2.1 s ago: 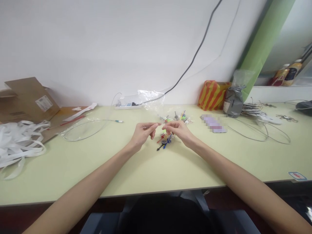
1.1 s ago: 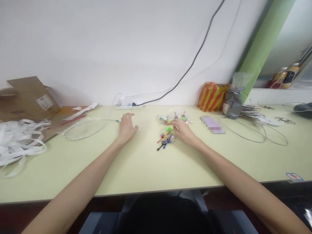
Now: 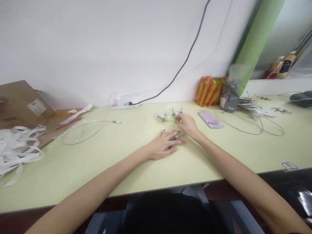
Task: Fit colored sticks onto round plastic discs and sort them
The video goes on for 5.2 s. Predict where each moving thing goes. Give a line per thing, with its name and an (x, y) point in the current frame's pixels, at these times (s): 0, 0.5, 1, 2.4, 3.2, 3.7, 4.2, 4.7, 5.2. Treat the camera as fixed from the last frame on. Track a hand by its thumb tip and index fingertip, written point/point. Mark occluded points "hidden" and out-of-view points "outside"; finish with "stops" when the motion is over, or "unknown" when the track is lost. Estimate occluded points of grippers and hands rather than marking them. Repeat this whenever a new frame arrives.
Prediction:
green arrow stick: (170, 118) (176, 118) (176, 110) (161, 128) (165, 142) (162, 141) stops
green round disc: (170, 118) (172, 115) (175, 112) (159, 131) (161, 137) (160, 138) stops
blue arrow stick: (172, 142) (175, 134) (177, 127) stops
blue round disc: (171, 134) (174, 130) (177, 127) stops
red arrow stick with disc: (164, 131) (166, 128) (169, 125) stops
left hand: (178, 150)/(186, 143) (180, 132)/(183, 129) (162, 137)/(168, 135) (169, 146)/(174, 132) (163, 141)/(161, 140) (160, 142)/(157, 140) stops
right hand: (177, 121)/(175, 122) (180, 115)/(179, 115) (175, 113)/(177, 115) (163, 131)/(162, 131) (159, 132)/(165, 137) stops

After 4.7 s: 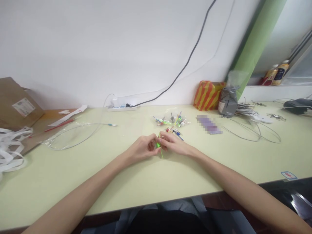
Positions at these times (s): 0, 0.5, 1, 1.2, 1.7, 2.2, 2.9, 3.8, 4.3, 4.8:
green arrow stick: (160, 148) (161, 148) (169, 145) (168, 130) (170, 145) (171, 148) (169, 158) (165, 158) stops
green round disc: (158, 145) (158, 145) (156, 146) (159, 144) (160, 147) (157, 149) (159, 150) (160, 153) stops
left hand: (160, 149)/(158, 147) (160, 150)/(157, 147) (157, 150)/(155, 147) (159, 148)/(160, 146) (160, 150)/(162, 147) (161, 153)/(160, 151) (160, 154)/(161, 151) (163, 156)/(163, 154) stops
right hand: (156, 139)/(163, 144) (156, 140)/(163, 144) (160, 137)/(166, 142) (165, 128)/(168, 133) (162, 138)/(164, 143) (164, 140)/(172, 147) (166, 154)/(167, 155) (168, 154)/(165, 155) (167, 156)/(166, 156) (167, 153)/(165, 153)

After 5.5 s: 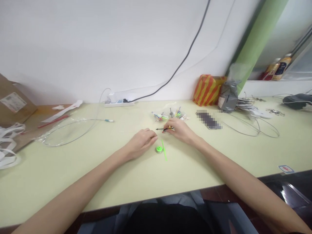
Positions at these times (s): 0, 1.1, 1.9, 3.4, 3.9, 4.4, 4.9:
black arrow stick: (163, 129) (156, 130) (163, 136) (169, 134) (174, 146) (174, 148) (169, 151)
black round disc: (166, 129) (153, 130) (159, 138) (151, 133) stops
left hand: (157, 137)/(157, 142) (158, 136)/(153, 113) (165, 141)/(162, 140) (155, 135)/(151, 135) stops
right hand: (167, 130)/(165, 131) (157, 133)/(154, 128) (159, 135)/(165, 136) (166, 131)/(169, 134) (176, 146)/(174, 148) (175, 144)/(175, 146) (167, 149)/(169, 143)

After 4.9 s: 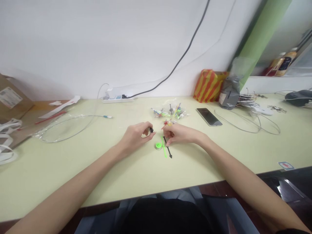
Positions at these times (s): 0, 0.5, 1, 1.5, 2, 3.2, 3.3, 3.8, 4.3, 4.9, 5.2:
black round disc: (151, 130) (152, 131) (153, 132) (155, 137) (156, 138) stops
yellow arrow stick: (170, 125) (170, 125) (170, 125) (170, 125) (170, 125) (170, 125) (171, 124) (176, 114) (158, 126) (152, 129) (157, 131)
yellow round disc: hidden hidden hidden hidden hidden hidden hidden (176, 115) (157, 126) (156, 130) (155, 131)
left hand: (154, 133)/(151, 132) (154, 134)/(152, 132) (156, 135)/(157, 133) (158, 140)/(161, 137) (158, 141)/(161, 136) (149, 134)/(161, 132) (149, 134)/(160, 132) (147, 130)/(156, 128) (157, 131)/(159, 128) (161, 136)/(156, 137) (162, 138)/(157, 140)
right hand: (166, 146)/(169, 139) (165, 146)/(167, 138) (164, 135)/(167, 135) (167, 131)/(167, 133) (167, 131)/(167, 133) (173, 121)/(172, 120) (171, 125)/(169, 122) (176, 114)/(172, 114) (159, 123)/(159, 119) (154, 133)/(157, 135) (156, 134)/(160, 135)

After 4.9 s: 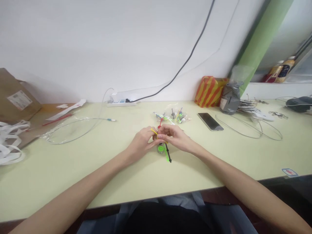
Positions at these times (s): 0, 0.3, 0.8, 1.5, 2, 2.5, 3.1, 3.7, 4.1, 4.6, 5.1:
yellow arrow stick: (156, 133) (160, 134) (166, 131) (176, 148) (171, 152) stops
yellow round disc: (159, 133) (158, 135) (157, 137) (157, 137) (157, 138) (158, 138) (160, 140) (160, 159) (161, 157) (162, 155) (163, 155)
left hand: (163, 140)/(158, 141) (165, 141)/(160, 143) (160, 140)/(156, 141) (161, 140)/(156, 141) (161, 140)/(156, 141) (161, 140)/(156, 141) (163, 144)/(161, 141) (162, 162)/(165, 162) (162, 160)/(161, 158) (162, 159)/(156, 153) (163, 156)/(153, 154)
right hand: (157, 136)/(160, 138) (159, 137)/(163, 139) (167, 133)/(171, 136) (176, 144)/(174, 147) (173, 146)/(173, 149) (173, 147)/(172, 149) (169, 137)/(170, 141) (171, 132)/(170, 134) stops

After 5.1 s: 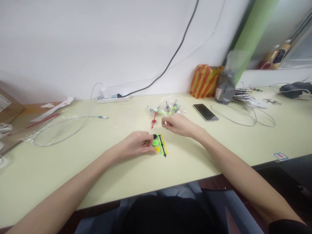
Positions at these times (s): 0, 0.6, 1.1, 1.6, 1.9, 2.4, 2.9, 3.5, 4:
blue arrow stick: hidden hidden (177, 125) (174, 132) (169, 124) (157, 124) (155, 124) stops
blue round disc: hidden hidden (176, 125) (175, 131) (171, 125) (159, 125) (156, 127) (155, 130) (153, 132)
left hand: (157, 151)/(147, 149) (151, 136)/(158, 134) (148, 135)/(157, 134) (148, 135)/(156, 134) (149, 135)/(156, 135) (154, 137)/(153, 140) (155, 136)/(149, 136) (154, 133)/(152, 132) (154, 136)/(152, 135)
right hand: (165, 125)/(165, 127) (166, 124)/(166, 127) (179, 112)/(177, 113) (173, 135)/(177, 132) (167, 129)/(165, 125) (155, 127)/(156, 128) (152, 131)/(154, 128) (152, 128)/(155, 130) (152, 130)/(156, 131)

